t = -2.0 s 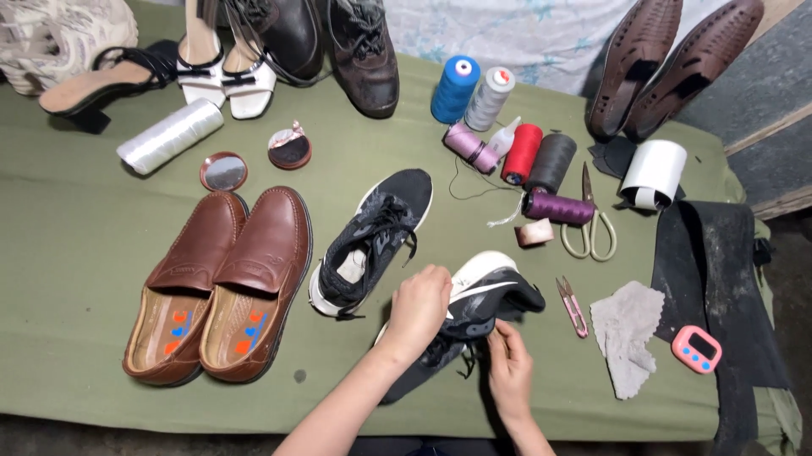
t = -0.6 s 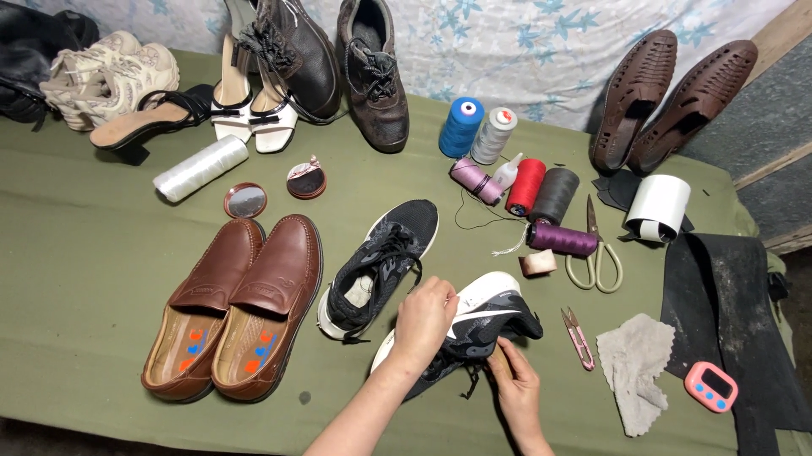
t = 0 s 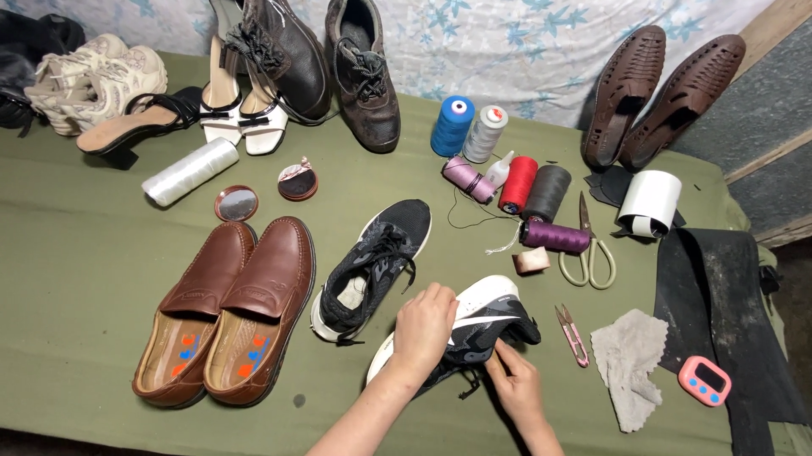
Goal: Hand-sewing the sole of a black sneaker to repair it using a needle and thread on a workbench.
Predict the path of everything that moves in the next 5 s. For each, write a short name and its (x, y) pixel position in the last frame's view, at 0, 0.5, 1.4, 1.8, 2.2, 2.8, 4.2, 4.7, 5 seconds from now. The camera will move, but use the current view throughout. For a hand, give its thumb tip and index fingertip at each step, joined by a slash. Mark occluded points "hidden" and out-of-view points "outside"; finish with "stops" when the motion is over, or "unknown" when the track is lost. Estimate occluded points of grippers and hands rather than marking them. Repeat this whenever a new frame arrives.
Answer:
black sneaker with white sole: (457, 334) (457, 337) (449, 331) (433, 328) (436, 340) (463, 365) (461, 388) (458, 394) (465, 392)
wooden-handled awl: (496, 361) (503, 355) (490, 364) (492, 364) (529, 359) (544, 357) stops
length of white thread: hidden hidden hidden (476, 331) hidden hidden (492, 357) (490, 359) (514, 367)
left hand: (456, 304)/(448, 307) (459, 307)/(452, 308) (477, 332)/(444, 294) (458, 313)/(431, 287) (421, 296)/(430, 295) (429, 340)/(433, 310) (451, 345)/(463, 340) (473, 360)/(455, 357) (443, 356)/(450, 367)
right hand: (488, 357)/(490, 337) (496, 362)/(500, 341) (488, 370)/(488, 345) (490, 376)/(492, 345) (523, 369)/(533, 344) (485, 358)/(487, 348) (497, 355)/(500, 357) (506, 361)/(508, 367) (546, 377)/(534, 381)

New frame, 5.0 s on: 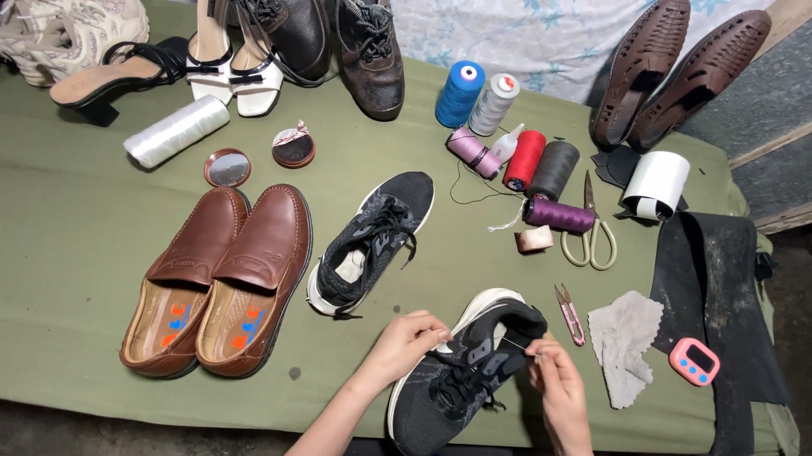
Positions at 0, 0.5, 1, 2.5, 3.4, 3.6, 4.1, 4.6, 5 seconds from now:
black sneaker with white sole: (464, 369) (472, 375) (485, 377) (463, 372) (426, 381) stops
wooden-handled awl: (548, 336) (548, 336) (548, 336) (548, 336) (511, 381) (480, 390) (470, 378) (493, 365) (476, 371)
length of white thread: (514, 345) (462, 333) (456, 341) (414, 329) hidden hidden hidden hidden hidden
left hand: (443, 333)/(449, 344) (443, 307)/(439, 319) (447, 314)/(446, 331) (398, 301)/(404, 295) (421, 342)/(421, 333) (428, 358)/(425, 330) (399, 343)/(425, 314) (424, 357)/(430, 319) (425, 356)/(432, 317)
right hand: (544, 355)/(532, 359) (552, 349)/(541, 363) (547, 352)/(538, 357) (395, 419)/(383, 403) (515, 396)/(512, 373) (483, 401)/(480, 380) (475, 388)/(474, 371) (505, 377)/(500, 362) (488, 381)/(482, 368)

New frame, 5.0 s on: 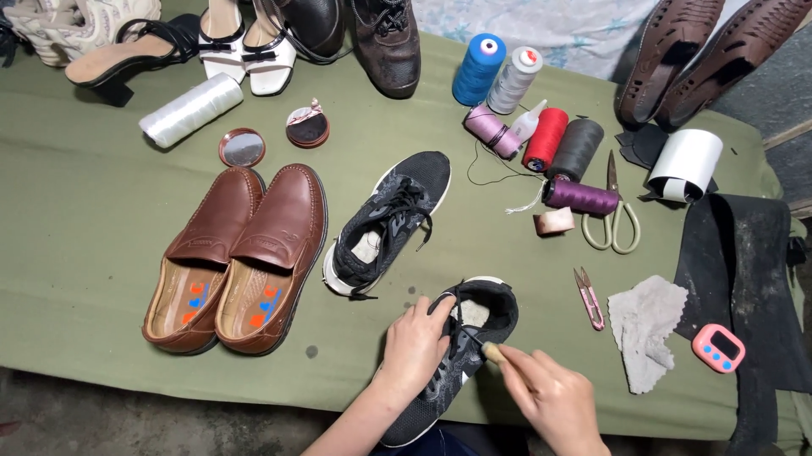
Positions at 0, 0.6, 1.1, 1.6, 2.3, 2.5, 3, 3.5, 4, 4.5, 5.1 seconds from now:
black sneaker with white sole: (444, 360) (441, 359) (441, 359) (440, 359) (440, 358) (440, 359) (441, 356) (462, 354) (460, 342) (453, 339) (459, 351)
wooden-handled awl: (495, 353) (480, 339) (480, 339) (480, 338) (479, 337) (476, 339) (468, 336) (500, 356) (487, 343) (488, 344) (502, 355)
length of white thread: hidden hidden hidden hidden hidden hidden hidden (420, 316) (420, 316) (420, 316) (456, 306)
left hand: (442, 338)/(449, 299) (444, 336)/(444, 296) (444, 335)/(444, 298) (445, 335)/(445, 298) (444, 335)/(444, 298) (444, 334)/(446, 300) (438, 332)/(447, 297) (454, 367)/(452, 319) (443, 356)/(463, 323) (444, 356)/(460, 319) (433, 301)/(437, 305)
right hand: (507, 364)/(501, 351) (485, 345)/(484, 335) (487, 346)/(487, 334) (485, 347)/(485, 334) (483, 343)/(482, 333) (479, 347)/(481, 334) (471, 348)/(468, 331) (499, 362)/(497, 341) (485, 353)/(488, 332) (484, 345)/(483, 335) (495, 358)/(494, 337)

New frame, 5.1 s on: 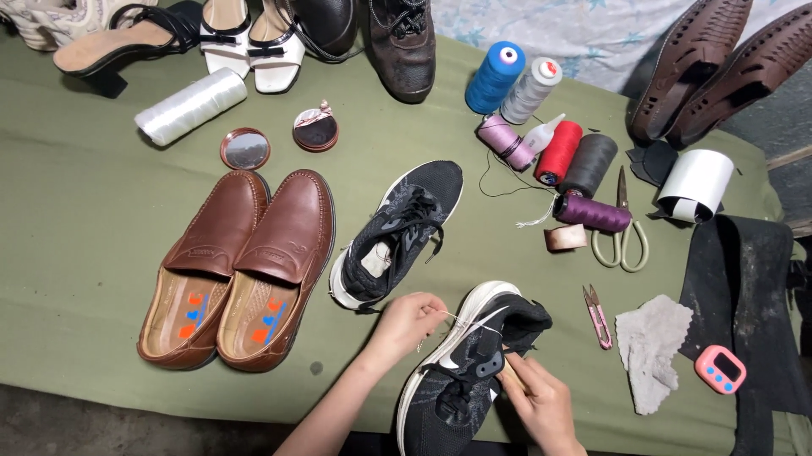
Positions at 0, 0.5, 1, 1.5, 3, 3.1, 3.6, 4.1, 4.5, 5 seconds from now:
black sneaker with white sole: (468, 369) (475, 369) (487, 327) (495, 331) (487, 324) (487, 325) (497, 323) stops
wooden-handled awl: (510, 372) (514, 379) (508, 353) hidden (513, 344) (513, 344) (513, 348) (522, 336) (528, 335) (536, 341)
length of white thread: (464, 320) (468, 325) (499, 292) (511, 300) (513, 290) (523, 324) hidden hidden hidden hidden
left hand: (442, 316)/(446, 320) (454, 321)/(453, 325) (482, 287)/(473, 294) (487, 291)/(483, 301) (479, 281)/(468, 288) (484, 281)/(472, 285) (487, 291)/(494, 293) (489, 275)/(482, 284) (493, 276)/(482, 282) (494, 279)/(487, 290)
right hand: (503, 376)/(502, 353) (510, 377)/(511, 363) (496, 350)/(507, 335) (524, 316)/(532, 294) (562, 357)/(556, 362) (521, 357)/(517, 351) (497, 347)/(512, 344) (510, 337)/(515, 327) (518, 332)/(528, 349) (530, 334)/(526, 336)

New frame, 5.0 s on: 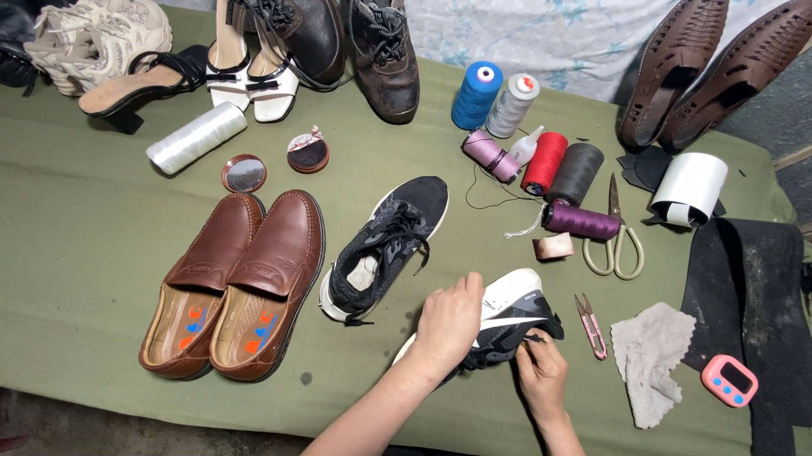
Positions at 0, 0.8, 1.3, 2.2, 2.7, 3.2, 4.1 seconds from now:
black sneaker with white sole: (481, 329) (483, 335) (484, 334) (482, 334) (471, 325) (455, 328) (450, 325)
wooden-handled awl: (528, 351) (536, 356) (537, 353) (541, 359) (528, 354) (509, 341) (521, 326)
left hand: (478, 288)/(472, 299) (489, 298)/(480, 305) (491, 298)/(479, 304) (484, 299)/(476, 307) (516, 366)/(466, 290) (473, 316)/(445, 297) (434, 302)/(434, 287)
right hand: (520, 344)/(517, 346) (527, 353)/(529, 345) (529, 353)/(533, 351) (528, 362)/(528, 353) (521, 355)/(521, 333) (506, 359)/(514, 336) (513, 316)/(517, 319)

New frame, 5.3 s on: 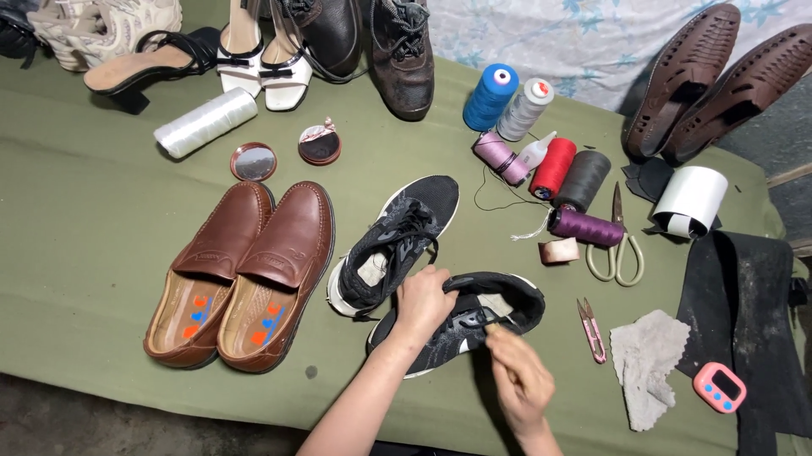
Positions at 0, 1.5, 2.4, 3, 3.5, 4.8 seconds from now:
wooden-handled awl: (497, 333) (533, 341) (559, 364) stops
length of white thread: hidden (516, 315) (509, 313) (555, 321) stops
left hand: (455, 291)/(442, 290) (453, 305)/(459, 289) (464, 313)/(458, 290) (463, 311)/(456, 284) (475, 322)/(480, 310) (471, 300)/(473, 300)
right hand: (495, 355)/(490, 348) (536, 358)/(525, 327) (470, 332)/(470, 324) (500, 309)/(499, 310) (501, 302)/(498, 306) (484, 303)/(485, 300)

